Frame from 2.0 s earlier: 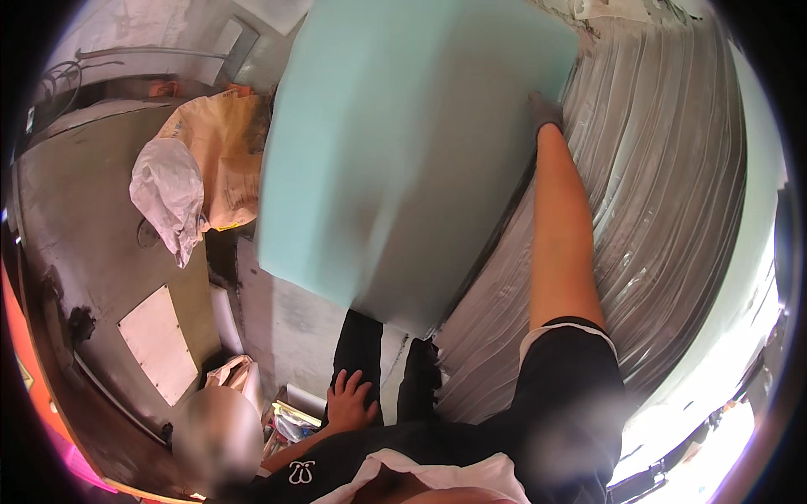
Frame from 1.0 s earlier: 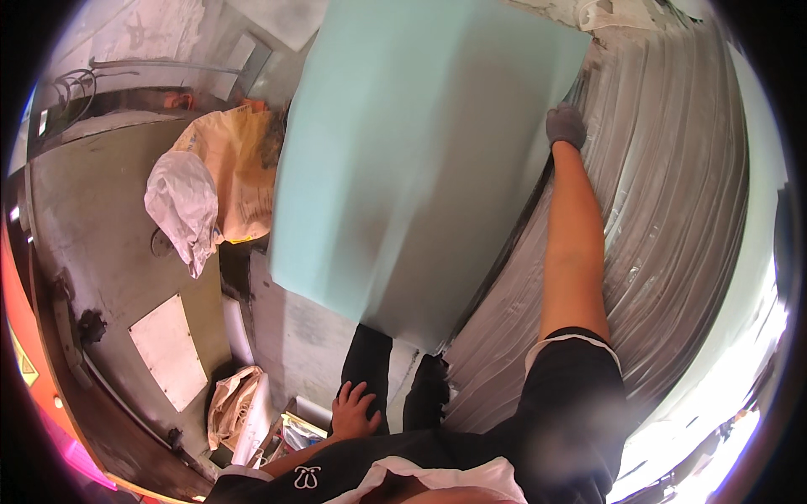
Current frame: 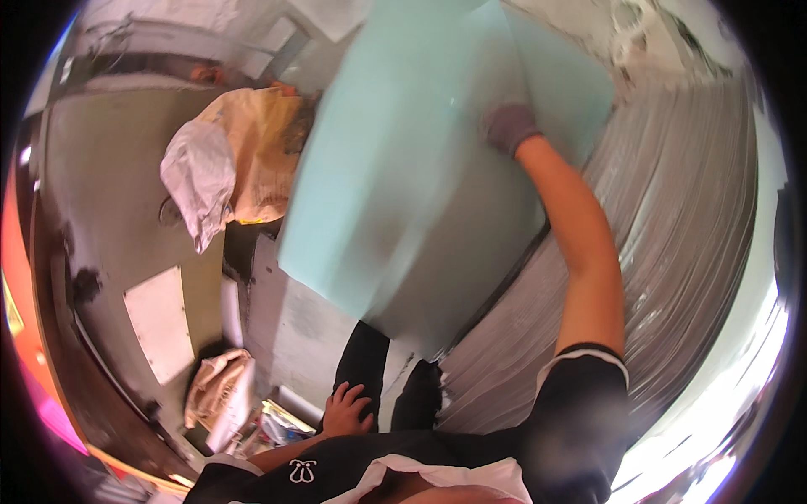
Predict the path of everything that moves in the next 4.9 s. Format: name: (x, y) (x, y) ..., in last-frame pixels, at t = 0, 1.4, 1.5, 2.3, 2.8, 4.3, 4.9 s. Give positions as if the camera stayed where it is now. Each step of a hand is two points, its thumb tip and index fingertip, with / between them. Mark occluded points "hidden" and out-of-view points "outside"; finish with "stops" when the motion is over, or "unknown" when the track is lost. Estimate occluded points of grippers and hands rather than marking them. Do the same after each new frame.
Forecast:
teal flexible sheet: (403, 176) (237, 464) (237, 482) hidden (134, 426) (140, 387) (145, 390)
white plastic cutting board: hidden (127, 386) (127, 386) (127, 386) (127, 386) (127, 386) (177, 420)
left hand: (370, 417)/(368, 400) outside outside outside (193, 493)/(194, 486) (151, 424)/(143, 416) (166, 447)/(164, 439)
right hand: (494, 125)/(501, 126) outside outside unknown

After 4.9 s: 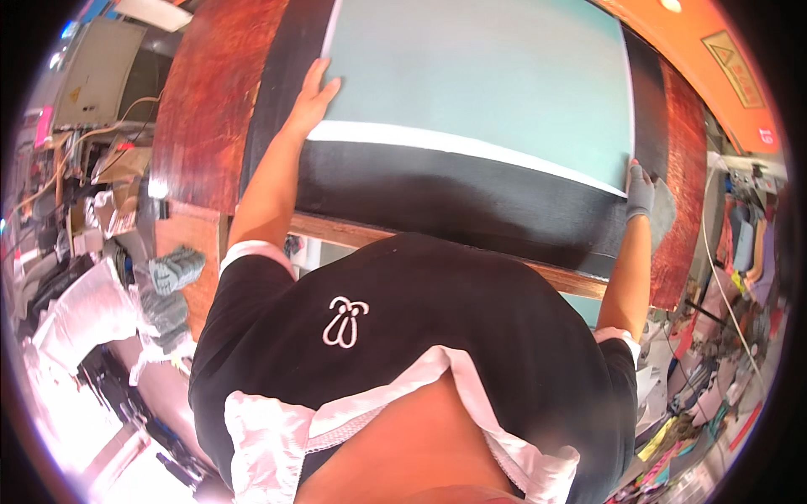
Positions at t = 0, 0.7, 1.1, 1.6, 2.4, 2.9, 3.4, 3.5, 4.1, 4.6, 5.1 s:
teal flexible sheet: (485, 76) (474, 118) (477, 105) (474, 91) (479, 82) (491, 85) stops
gray shield-shaped cutting die: (662, 210) (662, 210) (662, 210) (662, 210) (662, 210) (662, 210) (645, 205) (645, 208) (664, 197) (424, 98) (405, 100)
white plastic cutting board: (473, 146) (459, 200) (457, 194) (455, 189) (447, 196) (463, 190) stops
left hand: (334, 76)/(324, 60) (323, 131)/(309, 110) (326, 136)/(302, 142) (316, 144)/(299, 147) (308, 149)/(290, 145) (445, 133)/(435, 91) (449, 130)/(442, 92) (448, 130)/(444, 95) (325, 142)/(314, 119) (328, 155)/(326, 132) (322, 106)/(322, 85)
right hand: (632, 159)/(628, 164) (618, 215)/(615, 217) (606, 194)/(619, 200) (609, 178)/(613, 186) (599, 189)/(607, 193) (625, 197)/(642, 199) (631, 196)/(659, 202) (630, 198)/(660, 201) (657, 197)/(667, 183) (379, 114)/(412, 78) (392, 178)/(417, 122)

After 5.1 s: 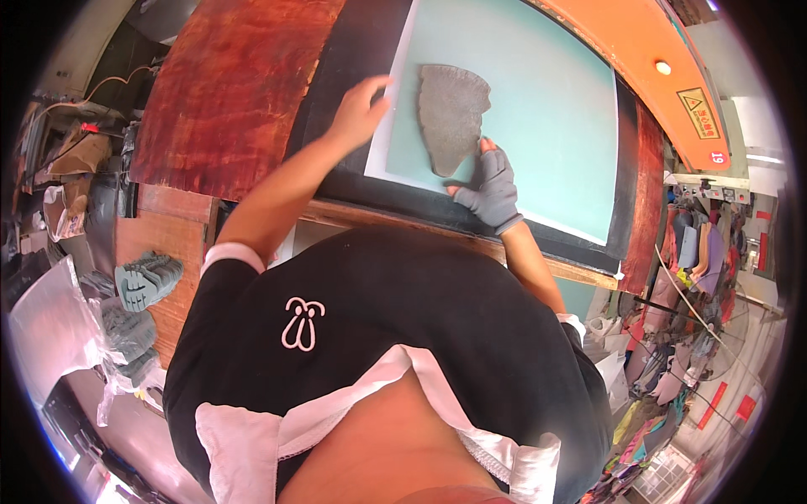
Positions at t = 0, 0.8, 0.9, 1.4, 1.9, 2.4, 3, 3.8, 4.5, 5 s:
teal flexible sheet: (517, 113) (517, 113) (517, 113) (517, 113) (517, 113) (536, 31) (538, 31) (542, 31) (533, 77) (533, 77)
gray shield-shaped cutting die: (450, 113) (435, 118) (432, 118) outside outside outside outside outside (445, 58) (504, 91)
black sliding tray with wooden front edge: (448, 217) (448, 217) (448, 217) (448, 217) (464, 165) (507, 64) (511, 41) (523, 66) (514, 162) (514, 162)
white plastic cutting board: (530, 218) (530, 218) (530, 218) (530, 218) (530, 218) (603, 14) (574, 28) (542, 46) (500, 164) (500, 164)
left hand: (390, 102)/(392, 81) (423, 52)/(432, 55) (421, 50)/(430, 54) (414, 55)/(414, 43) (379, 124)/(370, 124) (409, 11)/(396, 13) outside (407, 36)/(394, 39) (417, 125)/(418, 93) (411, 149)/(412, 117)
right hand: (450, 184)/(484, 136) (426, 182)/(455, 137) (426, 183)/(454, 137) (444, 191)/(471, 156) (527, 174)/(532, 182) (592, 69)/(589, 74) (552, 57)/(557, 63) (553, 99)/(555, 108) (421, 70)/(457, 46) (482, 100)/(509, 82)

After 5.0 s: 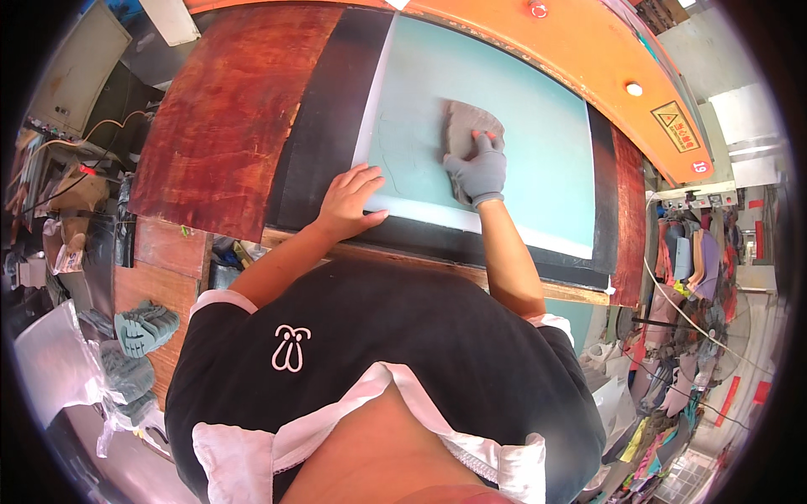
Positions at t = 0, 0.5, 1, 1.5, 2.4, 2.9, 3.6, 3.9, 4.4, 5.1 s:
teal flexible sheet: (494, 129) (494, 129) (494, 129) (523, 77) (526, 63) (527, 55) (517, 138) stops
gray shield-shaped cutting die: (472, 141) (472, 147) (467, 148) (467, 148) hidden hidden (463, 124) (460, 138) (510, 162) (510, 159)
black sliding tray with wooden front edge: (454, 246) (454, 246) (454, 246) (527, 114) (535, 53) (541, 77) (503, 252) stops
white plastic cutting board: (469, 220) (469, 220) (469, 220) (503, 114) (524, 82) (535, 64) (511, 219) stops
left hand: (382, 211)/(381, 180) (383, 215)/(379, 181) (364, 224)/(366, 206) (398, 123)/(385, 125) (406, 56)/(399, 58) (412, 75)/(401, 78) (411, 209)/(416, 186) (421, 223)/(423, 194) stops
right hand: (448, 156)/(475, 133) (443, 164)/(474, 141) (480, 223)/(496, 212) (497, 154)/(502, 158) (518, 102)/(522, 108) (530, 120)/(531, 126) (436, 142)/(473, 118) (444, 153)/(474, 130) (492, 179)/(519, 157) (499, 176)/(527, 160)

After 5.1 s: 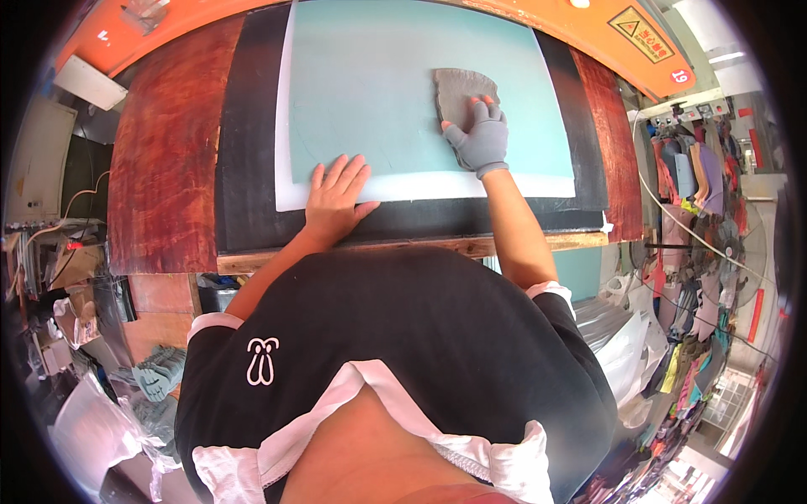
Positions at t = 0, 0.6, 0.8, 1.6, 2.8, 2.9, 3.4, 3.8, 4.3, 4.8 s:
teal flexible sheet: (429, 88) (457, 12) outside hidden (454, 84) stops
gray shield-shaped cutting die: (465, 107) (439, 25) (439, 25) (439, 25) (439, 25) (446, 89) (450, 98) (505, 97) (497, 105) (503, 106)
black sliding tray with wooden front edge: (416, 227) (424, 102) (447, 39) (444, 10) (471, 221) stops
white plastic cutting board: (426, 186) (440, 68) (447, 13) hidden (482, 176) stops
left hand: (372, 202)/(365, 170) (365, 90)/(360, 66) (392, 71)/(376, 66) (371, 31)/(362, 34) (404, 195)/(400, 182) (419, 184)/(418, 151) (421, 191)/(417, 159) (419, 191)/(413, 161) (444, 197)/(452, 161) (446, 199)/(461, 169)
right hand: (450, 128)/(478, 103) (452, 117)/(460, 121) (503, 41)/(498, 47) (471, 44)/(478, 51) (450, 107)/(483, 80) (427, 111)/(464, 85) (449, 111)/(470, 86) (498, 108)/(514, 88) (488, 121)/(515, 97) (488, 122)/(512, 101)

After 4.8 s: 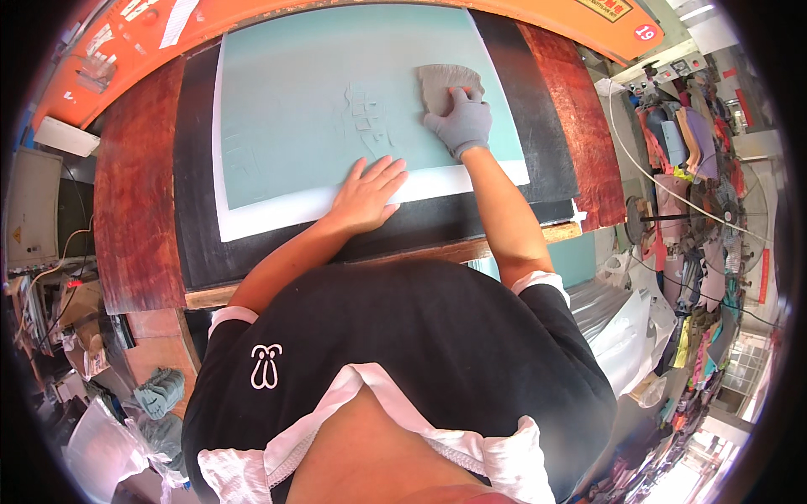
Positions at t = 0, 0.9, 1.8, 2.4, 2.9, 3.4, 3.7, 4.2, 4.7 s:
teal flexible sheet: (359, 98) (359, 98) (359, 98) (366, 65) outside (364, 1) (363, 6) (361, 14) (345, 71)
gray shield-shaped cutting die: (449, 100) (451, 101) (450, 101) (444, 68) stops
black sliding tray with wooden front edge: (397, 233) (397, 233) (397, 233) (393, 182) (370, 49) (395, 32) (385, 36) (378, 75) (367, 192)
white plastic cutting board: (414, 184) (414, 184) (414, 184) (405, 134) (359, 18) (359, 26) (358, 31) (358, 39) (353, 145)
left hand: (393, 207)/(403, 174) (395, 206)/(405, 173) (395, 205)/(406, 172) (383, 155)/(394, 126) (359, 91)/(344, 79) (340, 62)/(327, 51) (334, 63)/(323, 48) (352, 110)/(339, 92) (381, 224)/(367, 207)
right hand: (428, 120)/(454, 93) (435, 123)/(463, 98) (435, 124)/(465, 98) (464, 183)/(471, 186) (471, 19)/(468, 26) (415, 36)/(423, 42) (413, 37)/(421, 43) (437, 79)/(445, 85) (452, 122)/(479, 104)

